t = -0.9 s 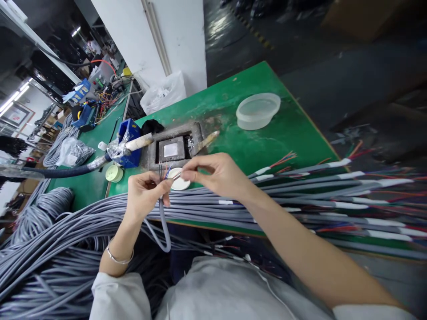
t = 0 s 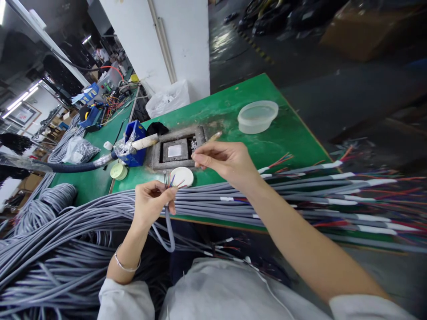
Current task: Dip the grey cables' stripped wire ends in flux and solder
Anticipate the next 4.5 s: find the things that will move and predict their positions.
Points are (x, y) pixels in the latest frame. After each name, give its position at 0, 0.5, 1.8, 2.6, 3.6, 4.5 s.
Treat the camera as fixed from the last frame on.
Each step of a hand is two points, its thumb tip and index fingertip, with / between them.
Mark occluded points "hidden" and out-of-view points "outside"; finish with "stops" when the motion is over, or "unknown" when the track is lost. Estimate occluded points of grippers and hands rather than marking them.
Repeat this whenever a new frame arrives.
grey cable with stripped wire ends: (169, 227) (169, 249) hidden hidden hidden hidden
grey cable with stripped wire ends: hidden hidden (201, 198) (193, 219) (179, 217) (172, 214)
left hand: (179, 187)/(169, 201) (236, 243)/(229, 244) (224, 201)/(222, 203) (187, 185)/(188, 181) (183, 181)/(187, 184) (169, 169)/(164, 188)
right hand: (189, 158)/(193, 159) (210, 159)/(210, 166) (277, 225)/(268, 229) (191, 229)/(203, 244) (181, 166)/(180, 170) (182, 154)/(183, 161)

